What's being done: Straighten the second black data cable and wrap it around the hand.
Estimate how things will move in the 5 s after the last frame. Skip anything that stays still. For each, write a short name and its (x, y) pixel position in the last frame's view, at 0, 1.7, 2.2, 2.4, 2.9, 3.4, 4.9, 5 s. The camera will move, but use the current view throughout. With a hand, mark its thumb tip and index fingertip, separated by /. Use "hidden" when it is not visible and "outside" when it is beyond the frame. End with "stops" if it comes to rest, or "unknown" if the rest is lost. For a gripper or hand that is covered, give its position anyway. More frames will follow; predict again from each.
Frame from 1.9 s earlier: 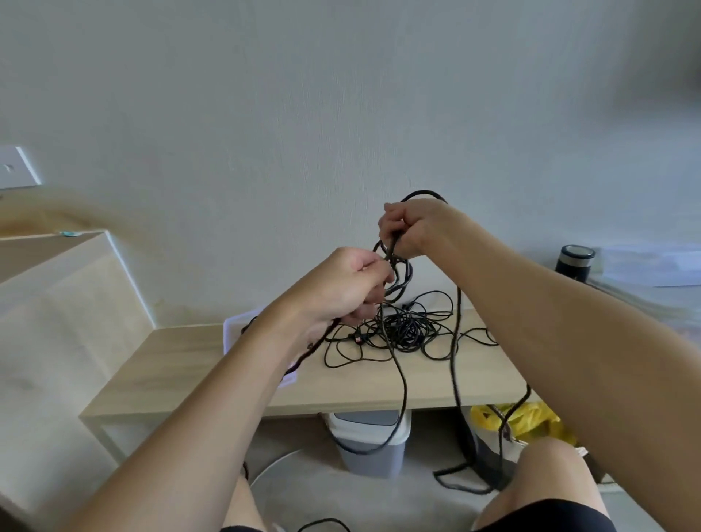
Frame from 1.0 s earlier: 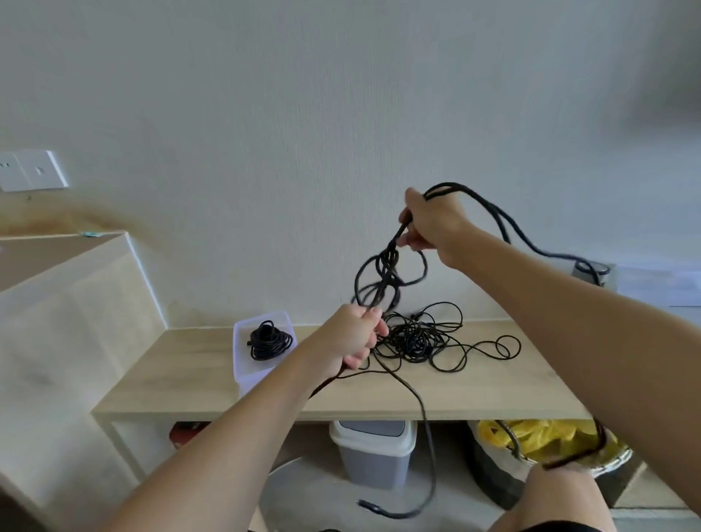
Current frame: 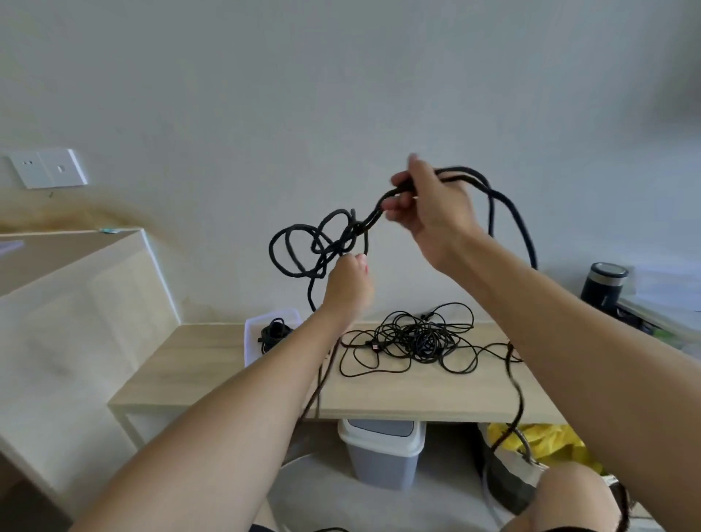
thick black data cable: (350, 233) (405, 249) (405, 284) (407, 291) (370, 328) (400, 239) (420, 292) (422, 260)
left hand: (356, 259)/(367, 276) (355, 219)/(362, 225) (374, 227)/(388, 235) (370, 232)/(384, 238) (349, 230)/(364, 234) (340, 213)/(356, 216) (407, 266)/(411, 275) (404, 269)/(410, 284)
right hand: (412, 160)/(398, 182) (420, 223)/(410, 233) (415, 237)/(414, 268) (408, 236)/(413, 263) (338, 303)/(335, 330) (436, 341)/(437, 324) (424, 254)/(418, 241) (431, 248)/(422, 239)

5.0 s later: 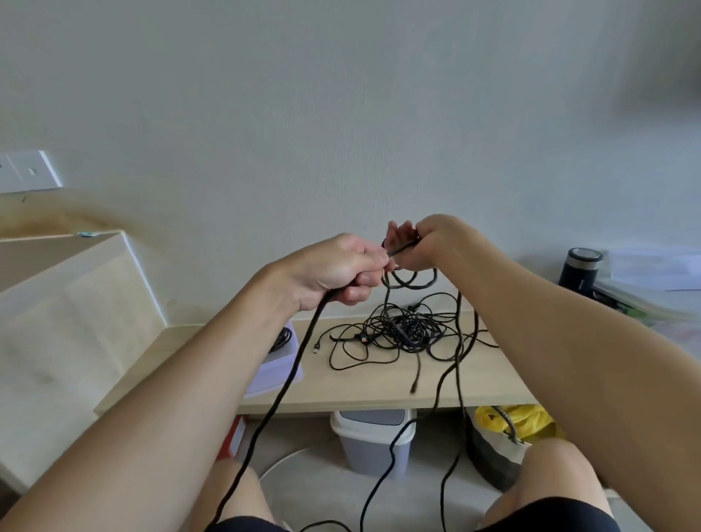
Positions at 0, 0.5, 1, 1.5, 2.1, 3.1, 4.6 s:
thick black data cable: (403, 250) (360, 221) (390, 220) (389, 176) (441, 273) (364, 276) (369, 207)
left hand: (385, 260)/(391, 273) (372, 247)/(374, 256) (378, 250)/(379, 268) (366, 275)/(381, 275) (330, 227)/(341, 231) (346, 197)/(370, 203) (378, 244)/(379, 262)
right hand: (412, 239)/(403, 230) (372, 212)/(371, 224) (408, 229)/(400, 227) (400, 183)/(380, 181) (428, 259)/(420, 269) (398, 237)/(371, 257) (390, 214)/(406, 211)

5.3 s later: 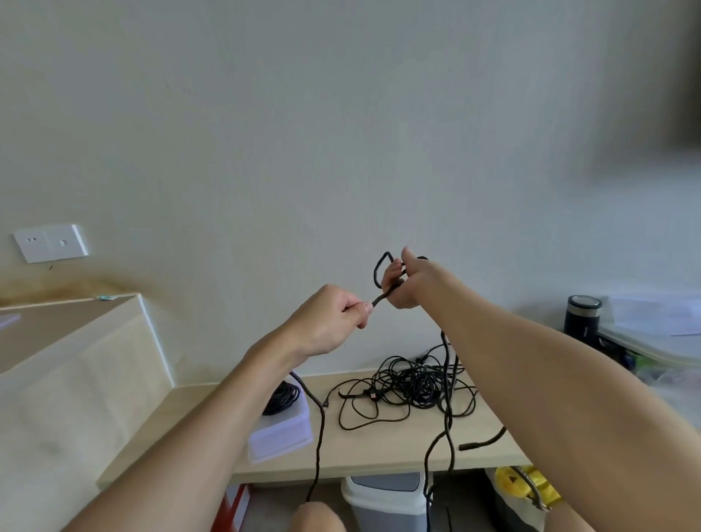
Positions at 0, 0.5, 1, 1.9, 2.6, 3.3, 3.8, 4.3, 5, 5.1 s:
thick black data cable: (389, 289) (380, 249) (388, 294) (364, 270) (334, 277) (376, 281) (356, 267) (373, 285) (358, 267) (365, 275)
left hand: (368, 302)/(358, 330) (382, 302)/(387, 321) (383, 303)/(388, 333) (366, 305)/(384, 305) (339, 284)/(352, 274) (352, 289)/(369, 301) (352, 272)/(360, 290) (349, 289)/(349, 312) (339, 277)/(340, 286) (355, 277)/(344, 291)
right hand: (397, 242)/(394, 263) (356, 259)/(360, 271) (393, 263)/(388, 298) (385, 251)/(380, 268) (428, 276)/(398, 291) (375, 280)/(360, 278) (367, 264)/(360, 255) (388, 278)/(392, 296) (381, 271)/(383, 289) (383, 270)/(383, 282)

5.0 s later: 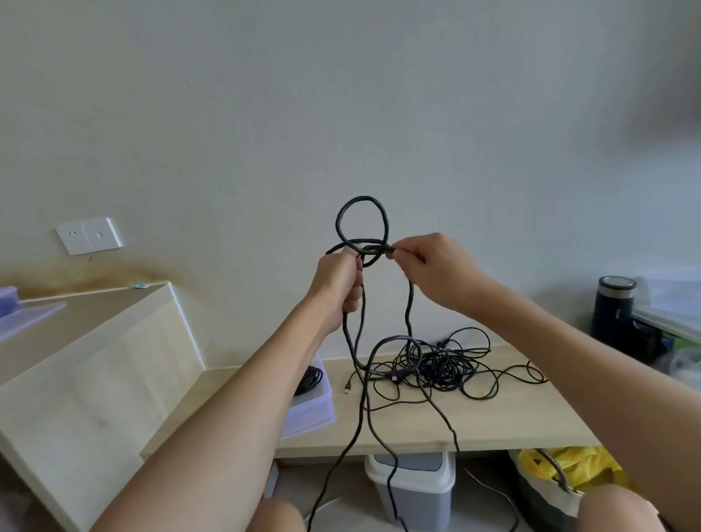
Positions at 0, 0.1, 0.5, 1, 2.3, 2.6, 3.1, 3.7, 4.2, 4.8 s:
thick black data cable: (375, 248) (381, 255) (374, 249) (400, 258) (413, 250) (400, 261) (391, 240) (361, 247) (402, 330) (372, 313)
left hand: (356, 259)/(357, 267) (371, 258)/(361, 272) (369, 252)/(345, 267) (394, 256)/(371, 269) (391, 243)/(387, 250) (372, 255)/(383, 269) (360, 241)/(373, 250) (343, 275)/(352, 272) (374, 319)/(373, 332) (384, 289)/(379, 299)
right hand: (397, 250)/(399, 269) (399, 250)/(400, 262) (438, 215)/(446, 214) (389, 282)/(375, 281) (468, 312)/(466, 312) (429, 268)/(420, 269) (359, 326)/(370, 346) (377, 340)/(382, 341) (402, 297)/(401, 286) (385, 271)/(379, 265)

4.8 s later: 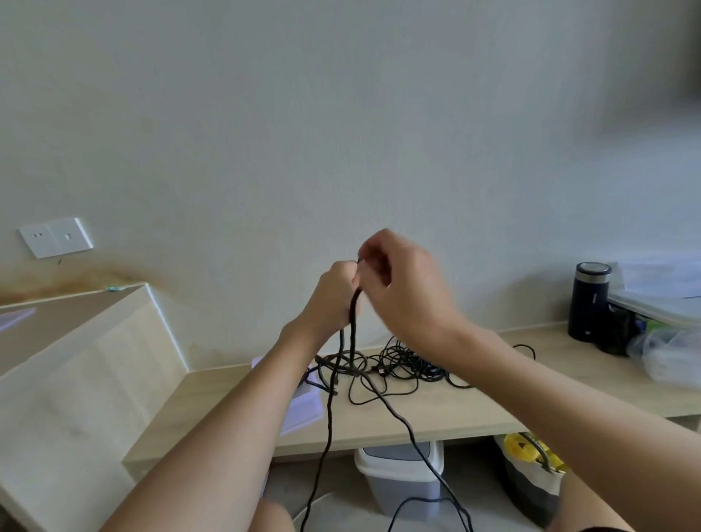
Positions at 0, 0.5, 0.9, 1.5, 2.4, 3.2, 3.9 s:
thick black data cable: (354, 307) (368, 247) (361, 280) (364, 292) (354, 248) (342, 251) (378, 287)
left hand: (365, 282)/(361, 292) (340, 263)/(336, 286) (331, 315)/(335, 332) (347, 314)/(351, 329) (351, 282)/(354, 305) (344, 282)/(356, 294) (368, 299)/(376, 310)
right hand: (365, 264)/(359, 258) (389, 270)/(368, 280) (403, 261)/(402, 253) (380, 280)/(374, 273) (362, 262)/(354, 255) (358, 229)/(349, 240) (421, 244)/(417, 236)

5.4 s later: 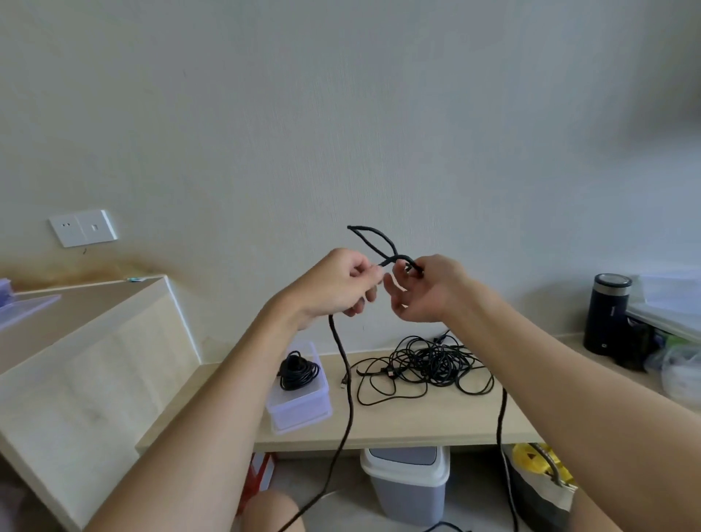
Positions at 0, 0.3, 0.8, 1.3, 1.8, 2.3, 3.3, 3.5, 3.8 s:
thick black data cable: (394, 258) (405, 249) (412, 250) (400, 233) (360, 255) (358, 255) (369, 260) (356, 265) (356, 242)
left hand: (378, 267)/(376, 287) (390, 292)/(394, 310) (415, 282)/(418, 298) (403, 286)/(408, 304) (391, 242)/(424, 248) (369, 262)/(386, 267) (388, 290)/(400, 295) (356, 295)/(372, 300) (343, 280)/(353, 299)
right hand: (409, 275)/(406, 271) (408, 271)/(412, 260) (390, 251)/(396, 266) (418, 222)/(422, 239) (386, 223)/(378, 246) (377, 218)/(372, 243) (416, 211)/(407, 225) (422, 197)/(416, 212) (467, 207)/(452, 218)

